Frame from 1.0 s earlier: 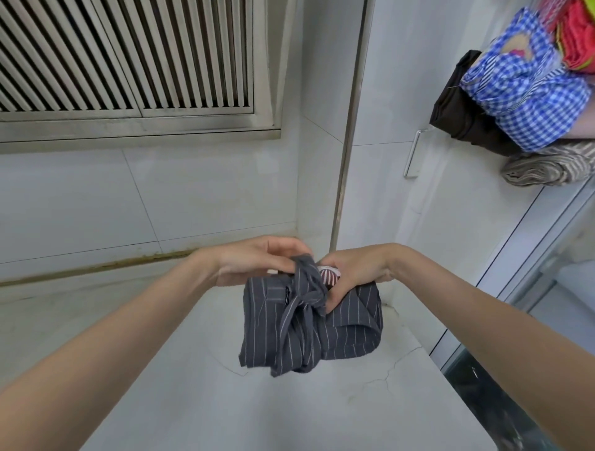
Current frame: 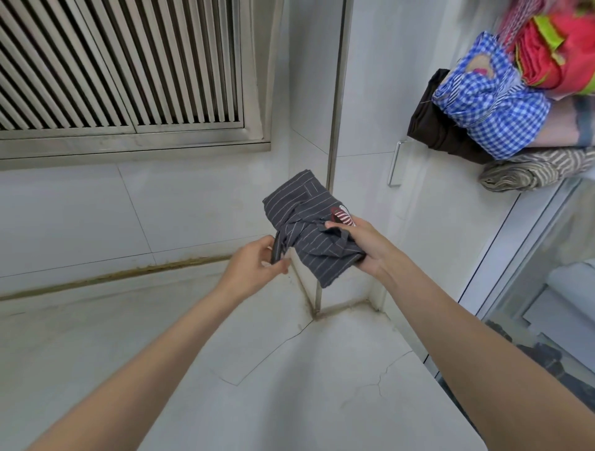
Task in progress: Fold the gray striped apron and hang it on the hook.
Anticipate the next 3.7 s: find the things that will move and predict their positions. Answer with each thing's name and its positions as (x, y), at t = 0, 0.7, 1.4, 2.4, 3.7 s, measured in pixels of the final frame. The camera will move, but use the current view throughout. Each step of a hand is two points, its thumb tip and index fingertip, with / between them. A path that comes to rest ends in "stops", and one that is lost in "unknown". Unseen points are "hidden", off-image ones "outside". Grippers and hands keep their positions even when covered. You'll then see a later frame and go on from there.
folded gray striped apron: (312, 229) (302, 222) (313, 207) (420, 124) outside
left hand: (293, 256)/(286, 257) (274, 201)/(268, 197) (288, 195)/(297, 166) (383, 98)/(388, 75) outside
right hand: (322, 225)/(320, 215) (329, 223)/(308, 219) (276, 152)/(309, 170) (504, 94)/(524, 63) outside

